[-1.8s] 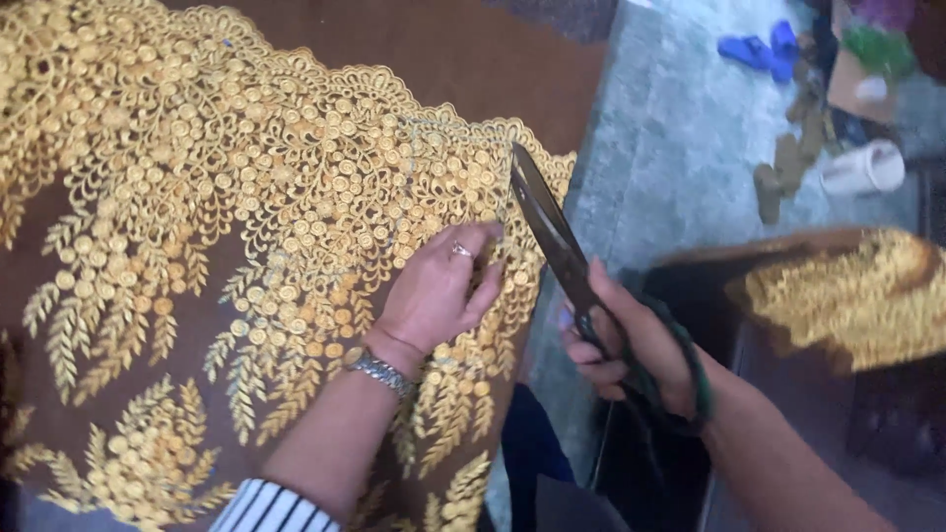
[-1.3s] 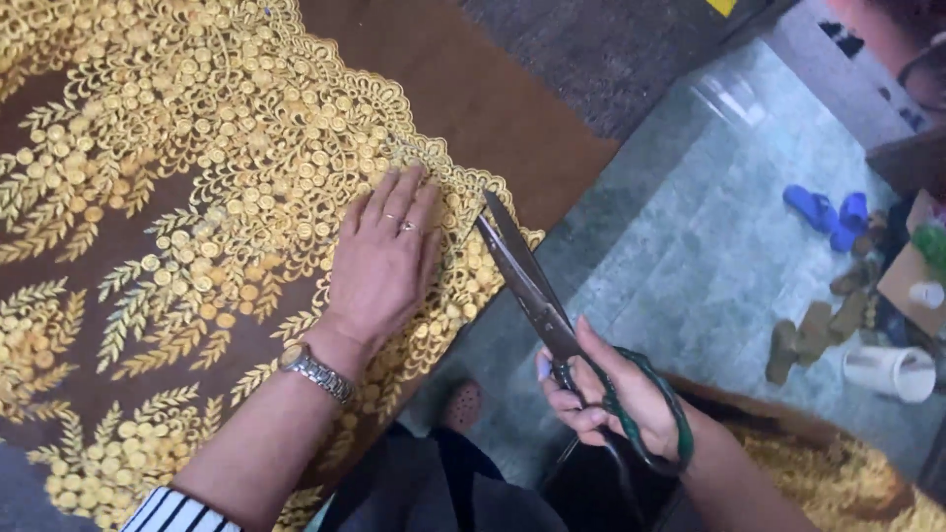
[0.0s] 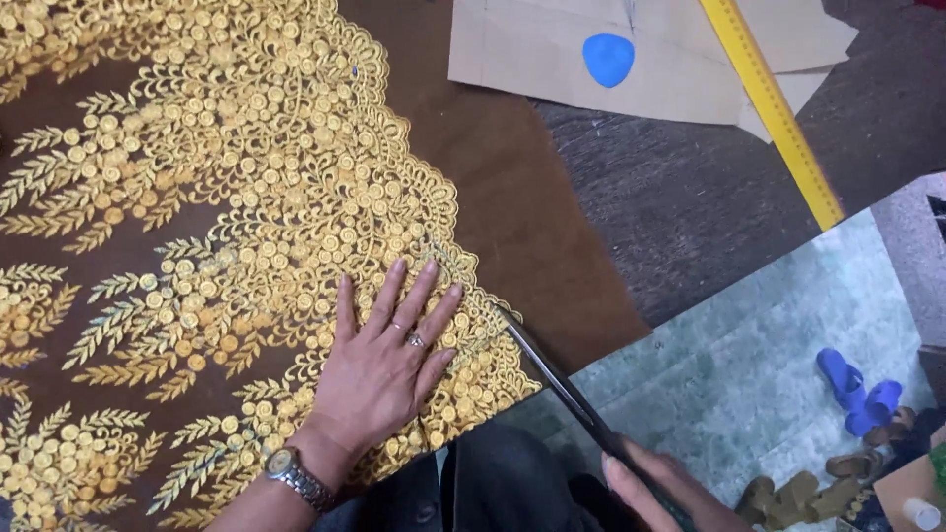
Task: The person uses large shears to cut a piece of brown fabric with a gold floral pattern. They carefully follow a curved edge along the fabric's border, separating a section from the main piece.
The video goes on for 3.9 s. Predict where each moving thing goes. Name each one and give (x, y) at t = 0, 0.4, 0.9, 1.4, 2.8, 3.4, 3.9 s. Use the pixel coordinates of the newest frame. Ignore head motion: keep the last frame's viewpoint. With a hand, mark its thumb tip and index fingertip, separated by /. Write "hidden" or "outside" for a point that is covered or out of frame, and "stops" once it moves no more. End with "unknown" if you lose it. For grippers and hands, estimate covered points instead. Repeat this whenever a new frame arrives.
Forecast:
large shears with green-wrapped handles: (606, 436) (608, 440) (612, 440) (612, 437) (613, 433) (585, 407) (597, 414)
left hand: (456, 356)/(461, 286) (457, 358)/(459, 288) (457, 363)/(463, 294) (455, 363)/(461, 293) (454, 360)/(446, 284) (454, 361)/(439, 281) (455, 359)/(435, 278)
right hand: (620, 476)/(603, 437) outside/(617, 439) (617, 466)/(592, 448) (615, 464)/(612, 490) (598, 455)/(617, 487) (578, 431)/(598, 468) (606, 446)/(600, 427)

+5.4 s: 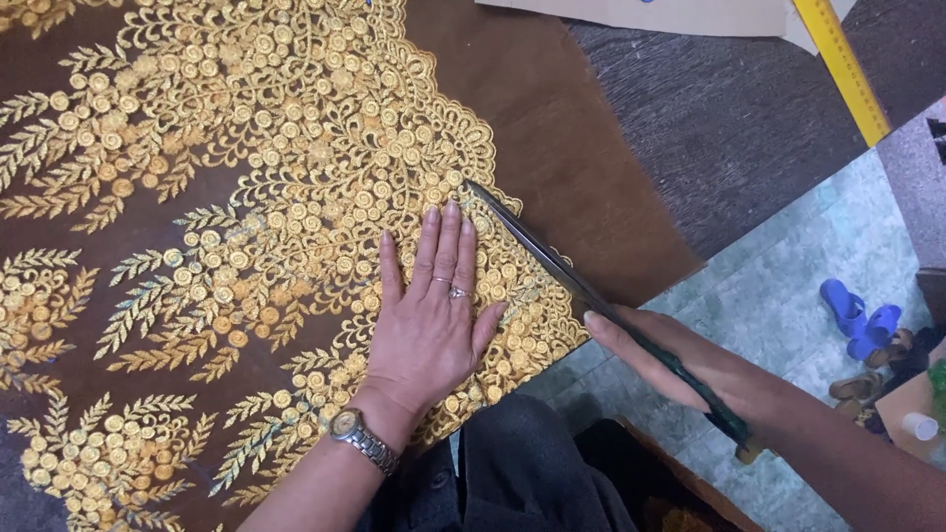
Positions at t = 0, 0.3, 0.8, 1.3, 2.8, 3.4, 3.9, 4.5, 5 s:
large shears with green-wrapped handles: (594, 300) (587, 299) (630, 276) (652, 174) (604, 60) (600, 60) (603, 54) (604, 53) (605, 63)
left hand: (509, 305)/(473, 222) (507, 306)/(470, 222) (507, 303)/(471, 219) (541, 291)/(520, 240) (543, 293)/(525, 254) (542, 292)/(525, 254) (544, 294)/(525, 252) stops
right hand: (581, 323)/(612, 362) (576, 322)/(569, 343) (641, 298)/(651, 319) (677, 183)/(697, 209) (630, 73)/(646, 72) (622, 73)/(651, 58) (619, 70)/(651, 48) (622, 69)/(654, 45) (626, 81)/(595, 64)

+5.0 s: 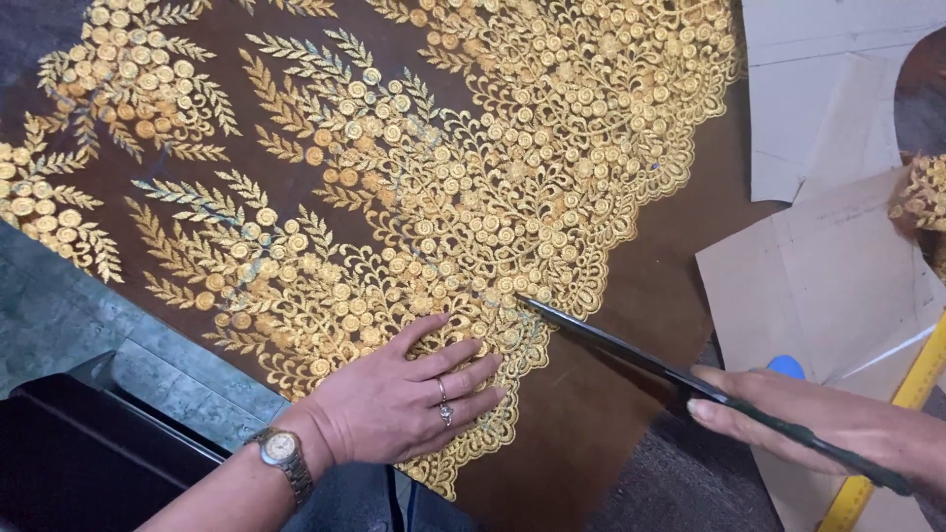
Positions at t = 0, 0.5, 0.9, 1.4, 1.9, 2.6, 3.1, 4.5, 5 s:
large shears with green-wrapped handles: (692, 384) (671, 372) (669, 374) (638, 367) (624, 368) (587, 366) (577, 376) (560, 387) (557, 400)
left hand: (467, 434)/(501, 392) (465, 434)/(497, 392) (465, 434)/(495, 393) (467, 429)/(492, 393) (463, 427)/(490, 391) (459, 427)/(489, 387) (459, 423)/(492, 389) (382, 232)/(403, 134) (379, 226)/(400, 124)
right hand: (689, 413)/(683, 374) (659, 393)/(670, 412) (655, 395)/(697, 418) (631, 391)/(645, 404) (608, 386)/(646, 411) (571, 385)/(602, 411) (555, 390)/(595, 424) (538, 401)/(559, 431) (533, 418)/(553, 453)

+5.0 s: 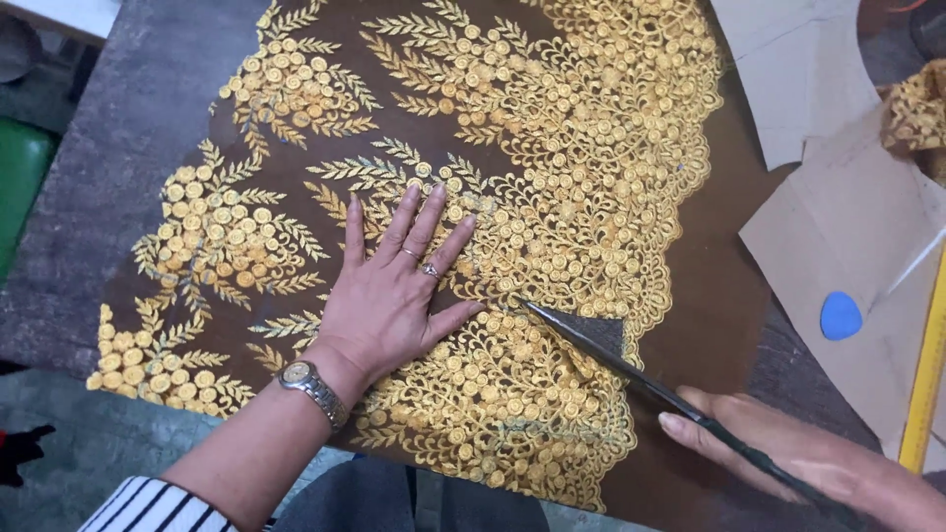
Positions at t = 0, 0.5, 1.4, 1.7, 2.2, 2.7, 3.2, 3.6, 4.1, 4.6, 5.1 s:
large shears with green-wrapped handles: (673, 400) (629, 403) (615, 412) (611, 414) (604, 424) (572, 427) (548, 420) (544, 422) (535, 425) (504, 414) (498, 409)
left hand: (484, 304)/(476, 213) (482, 305)/(475, 214) (483, 302)/(476, 207) (482, 302)/(475, 206) (479, 303)/(470, 207) (456, 284)/(480, 203) (456, 280)/(479, 201) (455, 280)/(478, 201) (455, 276)/(474, 193) (455, 276)/(470, 186) (457, 272)/(471, 182)
right hand: (660, 423)/(685, 447) (615, 428)/(636, 442) (597, 429)/(621, 464) (592, 428)/(616, 467) (584, 440)/(607, 477) (558, 436)/(554, 443) (528, 440)/(540, 477) (520, 440)/(528, 481) (504, 447)/(521, 490) (476, 417)/(484, 469) (472, 416)/(481, 476)

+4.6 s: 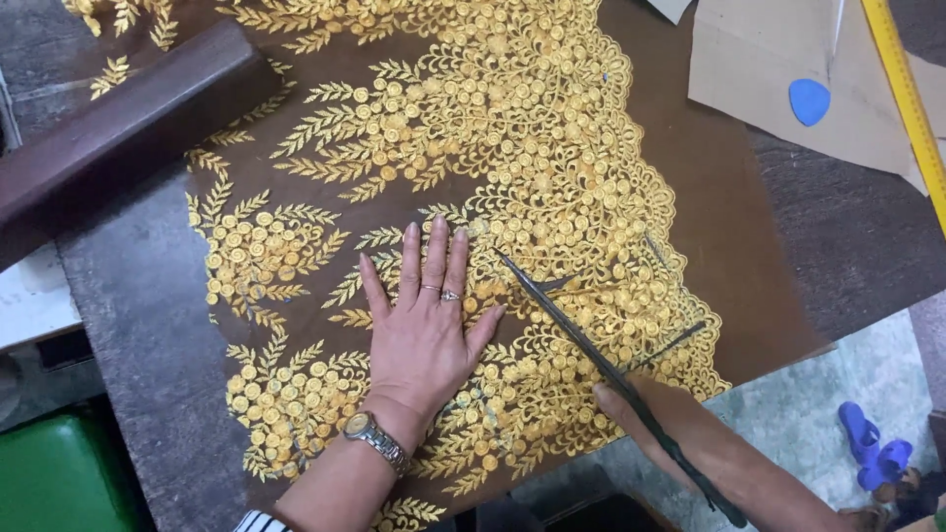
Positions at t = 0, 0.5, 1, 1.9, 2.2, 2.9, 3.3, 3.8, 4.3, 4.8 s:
large shears with green-wrapped handles: (610, 375) (603, 375) (576, 365) (570, 374) (560, 367) (548, 365) (550, 360) (664, 367) (739, 365) (867, 246)
small gold lace scrap: hidden hidden hidden hidden hidden (683, 366) (683, 366) (683, 366) (683, 373) (760, 280)
left hand: (503, 306)/(463, 230) (503, 302)/(462, 226) (503, 303)/(462, 228) (498, 299)/(464, 227) (496, 299)/(463, 226) (495, 299)/(464, 228) (495, 298)/(465, 228) (498, 299)/(468, 227) (585, 348)/(583, 291) (640, 382)/(630, 334)
right hand: (592, 394)/(625, 427) (589, 396)/(627, 433) (557, 386)/(586, 426) (544, 384)/(572, 434) (537, 382)/(539, 417) (518, 369)/(535, 413) (520, 364)/(544, 413) (644, 406)/(671, 425) (719, 408)/(694, 377) (833, 297)/(796, 274)

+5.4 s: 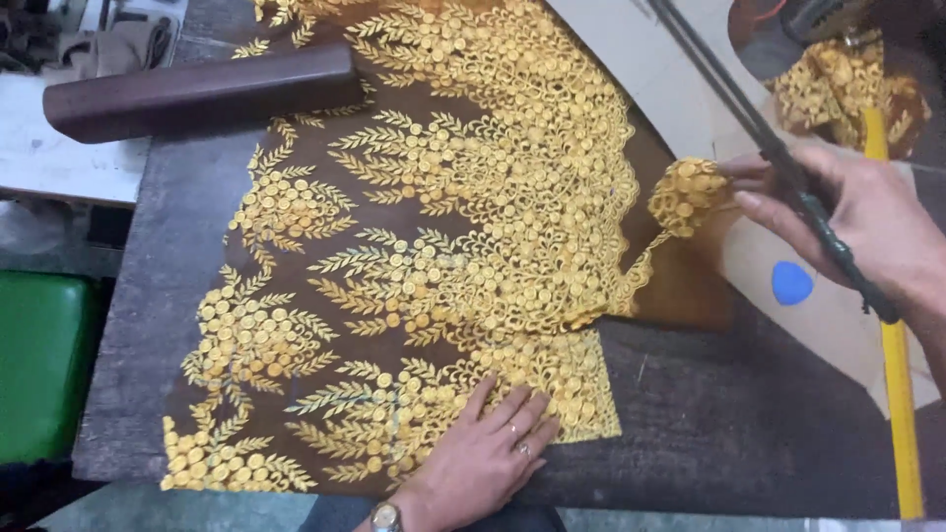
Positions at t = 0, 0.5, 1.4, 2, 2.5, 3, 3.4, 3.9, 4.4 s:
large shears with green-wrapped handles: (772, 151) (674, 262) (622, 306) (616, 293) (606, 279) (591, 274) (589, 274) (582, 274) (562, 269)
small gold lace scrap: (689, 195) (815, 96) hidden hidden hidden hidden hidden hidden hidden
left hand: (541, 464)/(559, 418) (515, 365)/(475, 305) (539, 343)/(513, 307) (539, 339)/(514, 302) (461, 323)/(431, 271) (462, 324)/(438, 271) stops
right hand: (738, 205)/(727, 173) (670, 296)/(684, 308) (621, 289)/(640, 344) (615, 275)/(638, 334) (609, 267)/(624, 318) (592, 292)/(615, 303) (585, 290)/(606, 309) (583, 291)/(622, 305) (559, 281)/(569, 303)

